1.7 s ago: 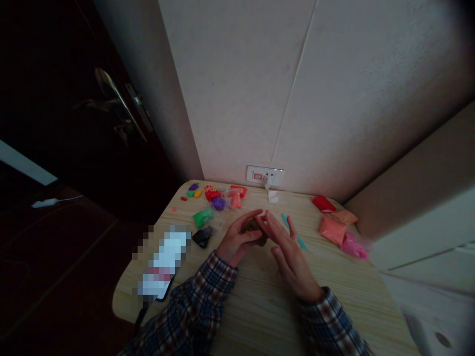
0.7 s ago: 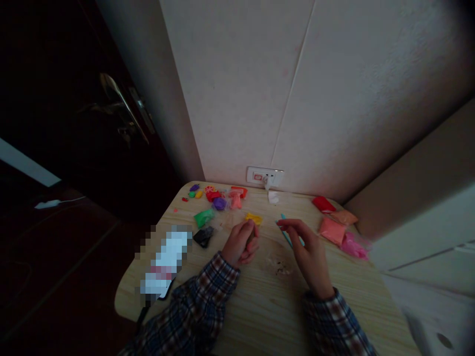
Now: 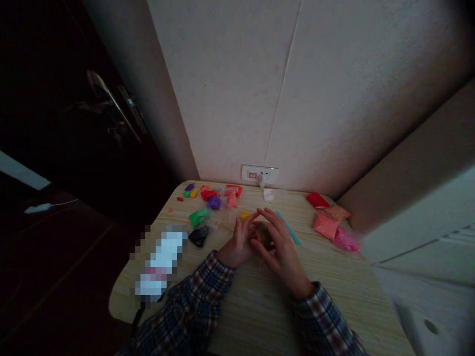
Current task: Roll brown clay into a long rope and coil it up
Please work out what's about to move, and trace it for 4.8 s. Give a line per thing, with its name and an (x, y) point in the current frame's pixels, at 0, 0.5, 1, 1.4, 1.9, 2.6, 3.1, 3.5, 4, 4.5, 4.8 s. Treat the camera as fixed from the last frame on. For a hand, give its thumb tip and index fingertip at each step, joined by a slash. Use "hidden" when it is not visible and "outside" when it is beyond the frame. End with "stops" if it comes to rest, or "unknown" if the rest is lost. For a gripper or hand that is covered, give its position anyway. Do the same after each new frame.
brown clay lump: (263, 235) (282, 234) (277, 233) (260, 238) (250, 237) (238, 232) (248, 236) (271, 236) (284, 251) (263, 228) (262, 227)
left hand: (239, 215)/(262, 215) (236, 207)/(257, 213) (251, 218)/(259, 218) (249, 218)/(268, 229) (248, 218)/(262, 227) (241, 212)/(254, 221) (236, 217)/(252, 208) (236, 215)/(254, 206) (232, 207)/(253, 206) (267, 237)/(266, 218) (258, 230)/(262, 218)
right hand: (252, 241)/(251, 223) (282, 222)/(272, 225) (290, 218)/(268, 209) (272, 244)/(250, 231) (250, 244)/(242, 231) (276, 230)/(275, 219) (242, 252)/(242, 220) (264, 233)/(263, 231) (281, 223)/(279, 253) (276, 228)/(261, 211) (269, 229)/(263, 211)

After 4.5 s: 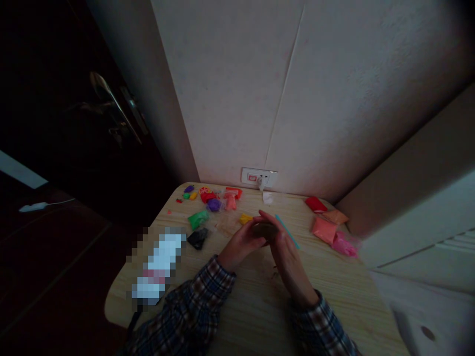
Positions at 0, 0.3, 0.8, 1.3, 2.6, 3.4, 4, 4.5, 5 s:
brown clay lump: (264, 231) (263, 230) (259, 237) (257, 236) (262, 230) (252, 244) (234, 234) (247, 232) (262, 230)
left hand: (268, 240)/(267, 222) (259, 233)/(263, 221) (263, 241)/(259, 221) (256, 229)/(252, 214) (261, 253)/(260, 210) (251, 237)/(259, 249) (228, 211)/(238, 208) (256, 211)/(262, 200) (238, 205)/(249, 196)
right hand: (277, 232)/(262, 214) (271, 232)/(264, 214) (256, 236)/(257, 238) (264, 237)/(259, 235) (259, 237)/(263, 247) (248, 246)/(257, 264) (263, 239)/(257, 228) (246, 231)/(235, 221) (272, 198)/(267, 197)

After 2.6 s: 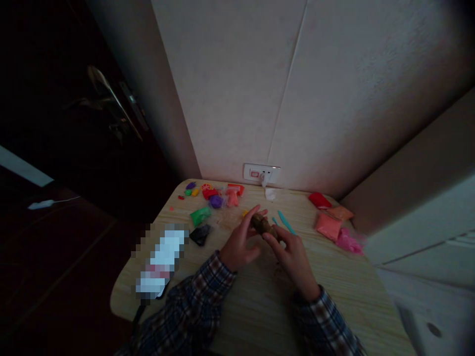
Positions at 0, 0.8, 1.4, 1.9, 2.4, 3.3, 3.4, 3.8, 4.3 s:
brown clay lump: (264, 227) (254, 241) (235, 231) (249, 229) (264, 227) (234, 214) (227, 217) (230, 222) (254, 217)
clear plastic wrapper: (277, 271) (277, 271) (277, 271) (277, 271) (277, 271) (277, 271) (257, 246) (299, 205) (302, 199)
left hand: (263, 250)/(262, 207) (253, 235)/(261, 246) (230, 208)/(240, 205) (258, 208)/(264, 197) (240, 202)/(251, 193) (242, 200)/(243, 203) (235, 195)/(237, 206) (230, 194)/(234, 212) (258, 214)/(257, 208)
right hand: (261, 234)/(265, 244) (249, 243)/(259, 261) (265, 236)/(259, 225) (247, 228)/(236, 218) (274, 195)/(269, 194) (259, 234)/(259, 222) (251, 253)/(253, 237) (290, 210)/(297, 199) (264, 204)/(249, 192)

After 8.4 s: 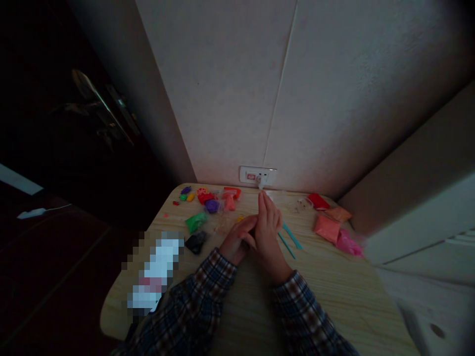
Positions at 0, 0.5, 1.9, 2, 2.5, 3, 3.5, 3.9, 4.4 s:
brown clay lump: hidden (235, 233) (278, 239) (279, 244) (258, 239) (255, 227) (253, 217) (256, 226) (256, 235)
left hand: (257, 219)/(266, 216) (235, 206)/(240, 222) (259, 222)/(263, 211) (272, 238)/(264, 212) (268, 233)/(267, 215) unknown
right hand: (242, 223)/(259, 195) (289, 208)/(282, 199) (294, 208)/(278, 201) (299, 207)/(284, 202) (266, 215)/(264, 196) (286, 208)/(281, 198) (274, 213)/(268, 201) (243, 239)/(245, 207) (257, 225)/(252, 233)

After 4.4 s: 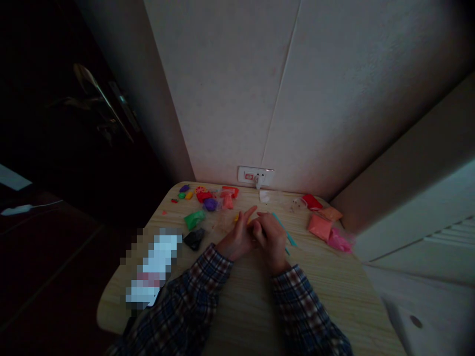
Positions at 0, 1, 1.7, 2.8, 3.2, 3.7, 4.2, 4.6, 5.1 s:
brown clay lump: (253, 230) (247, 229) (231, 236) (249, 221) (251, 222) (258, 216) (256, 218) (238, 213) (236, 224)
left hand: (244, 209)/(261, 207) (252, 224)/(253, 221) (238, 206)/(233, 233) (250, 217)/(251, 208) (249, 213)/(252, 213) (252, 215)/(257, 206) (265, 232)/(260, 206) (235, 207)/(239, 203) (238, 205)/(242, 215)
right hand: (254, 221)/(249, 229) (292, 206)/(290, 198) (285, 210)/(285, 202) unknown

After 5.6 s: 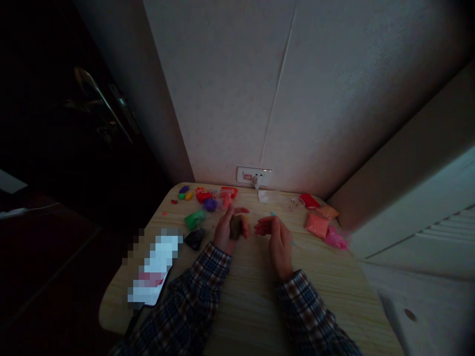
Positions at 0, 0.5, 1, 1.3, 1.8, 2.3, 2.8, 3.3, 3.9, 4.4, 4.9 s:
brown clay lump: (236, 226) (246, 235) (261, 235) (272, 235) (252, 227) (242, 224) (235, 231) (254, 235) (261, 230) (238, 235) (242, 222)
left hand: (233, 202)/(246, 213) (232, 209)/(251, 202) (231, 207)/(249, 203) (247, 212)/(258, 209) (251, 217)/(254, 208) (239, 208)/(246, 217) (232, 205)/(240, 222) (237, 210)/(259, 207) (249, 214)/(262, 214) (239, 206)/(241, 227) (232, 201)/(241, 210)
right hand: (276, 217)/(260, 222) (235, 238)/(236, 213) unknown

